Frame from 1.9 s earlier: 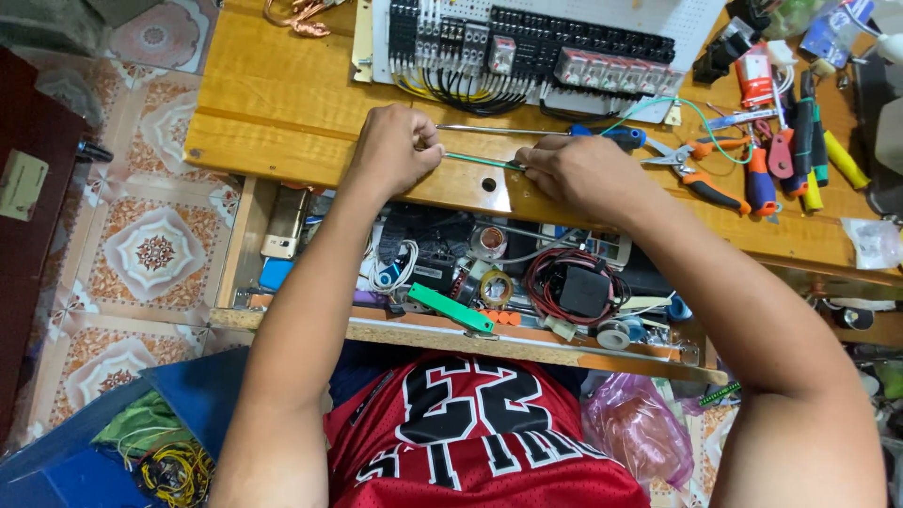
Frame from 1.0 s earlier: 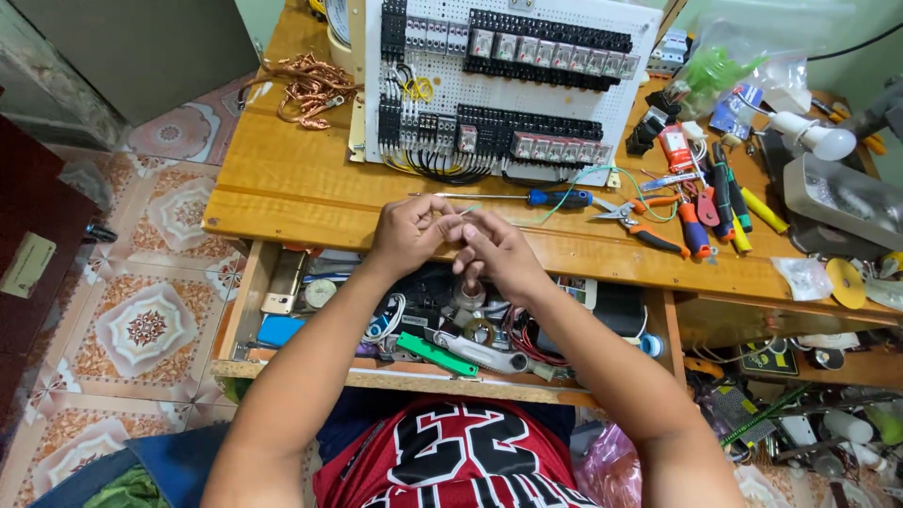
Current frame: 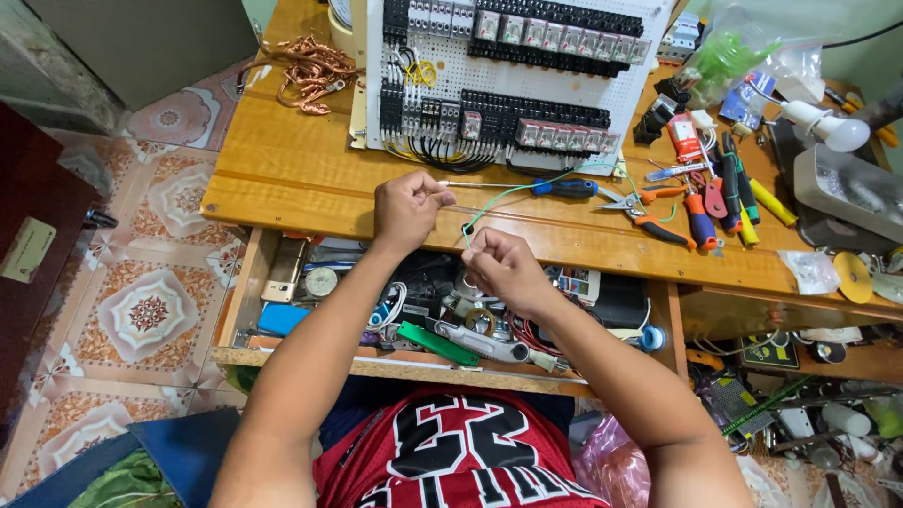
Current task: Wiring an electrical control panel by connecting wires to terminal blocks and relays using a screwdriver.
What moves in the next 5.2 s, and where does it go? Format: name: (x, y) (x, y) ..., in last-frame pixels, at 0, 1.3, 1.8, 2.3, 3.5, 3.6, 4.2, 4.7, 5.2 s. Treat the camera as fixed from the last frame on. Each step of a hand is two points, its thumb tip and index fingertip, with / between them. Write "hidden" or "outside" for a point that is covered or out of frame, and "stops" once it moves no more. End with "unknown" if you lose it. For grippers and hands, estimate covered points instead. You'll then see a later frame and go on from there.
thin green wire: (525, 186) (546, 217) (557, 211) (557, 209) (586, 215) (588, 215) (590, 202) (600, 190) (598, 190)
left hand: (450, 197)/(447, 193) (438, 184)/(430, 180) (446, 192)/(447, 180) (473, 209)/(477, 200) (439, 187)/(439, 189) (437, 185)/(437, 185) (448, 191)/(449, 190) (455, 196)/(451, 194) (314, 86)/(308, 85)
right hand: (464, 254)/(470, 262) (473, 230)/(469, 227) (485, 216)/(487, 212) (483, 215)/(485, 211) (518, 212)/(512, 233) (520, 208)/(516, 230) (543, 197)/(527, 210) (558, 191)/(538, 199) (540, 191)/(525, 200)

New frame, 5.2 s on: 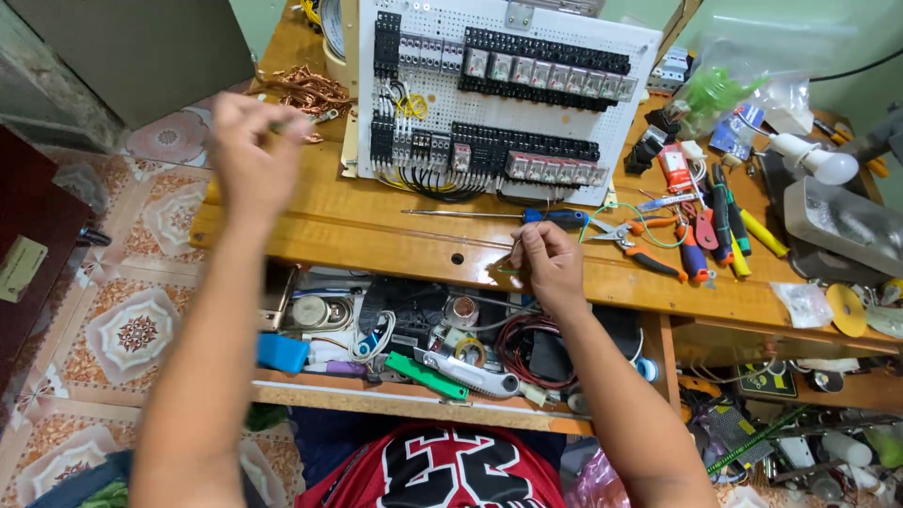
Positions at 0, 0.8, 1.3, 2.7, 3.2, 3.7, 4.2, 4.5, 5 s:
thin green wire: (587, 226) (579, 211) (568, 222) (423, 216) (526, 217) (525, 251) (542, 257) (545, 262) (549, 262)
left hand: (302, 122)/(296, 122) (227, 116)/(216, 104) (460, 272)/(468, 249) (275, 194)/(274, 193) (387, 197)/(380, 201) (429, 220)/(426, 218) (432, 231)/(425, 232) (447, 245)/(450, 234) (430, 242)/(426, 242)
right hand: (529, 226)/(514, 235) (517, 232)/(506, 244) (491, 239)/(494, 255) (542, 233)/(537, 251) (652, 218)/(649, 226) (502, 262)/(495, 236) (441, 255)/(442, 245) (445, 247)/(446, 243) (457, 250)/(455, 250)

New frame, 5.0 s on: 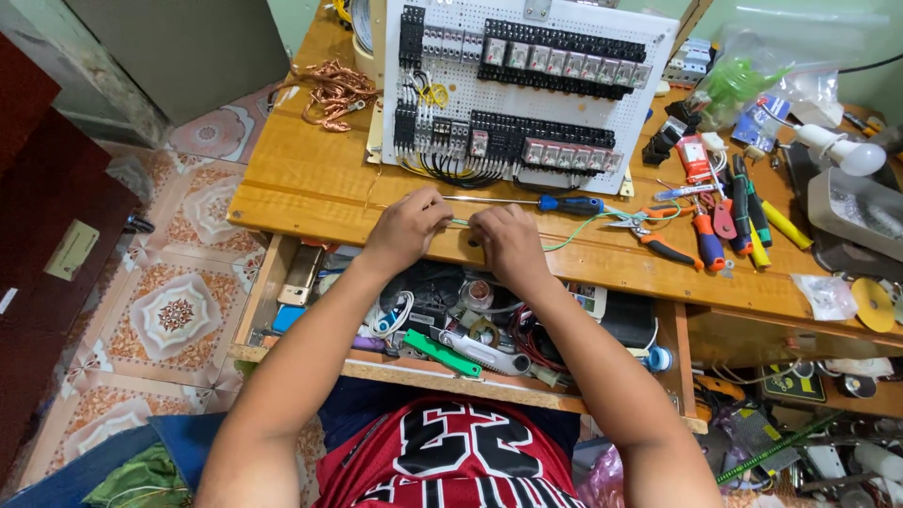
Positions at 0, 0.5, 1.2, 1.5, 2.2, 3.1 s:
thin green wire: (564, 241) (569, 232) (564, 233) (546, 223) (541, 220) (583, 229)
silver-white utility knife: (487, 354) (487, 354) (487, 354) (487, 354) (476, 341) (470, 214)
left hand: (449, 220)/(445, 220) (435, 212)/(442, 214) (415, 215)/(431, 219) stops
right hand: (475, 229)/(474, 229) (480, 227)/(476, 228) (484, 229)/(478, 230) (467, 271)/(465, 267) (489, 341)/(459, 308) (467, 213)/(461, 206)

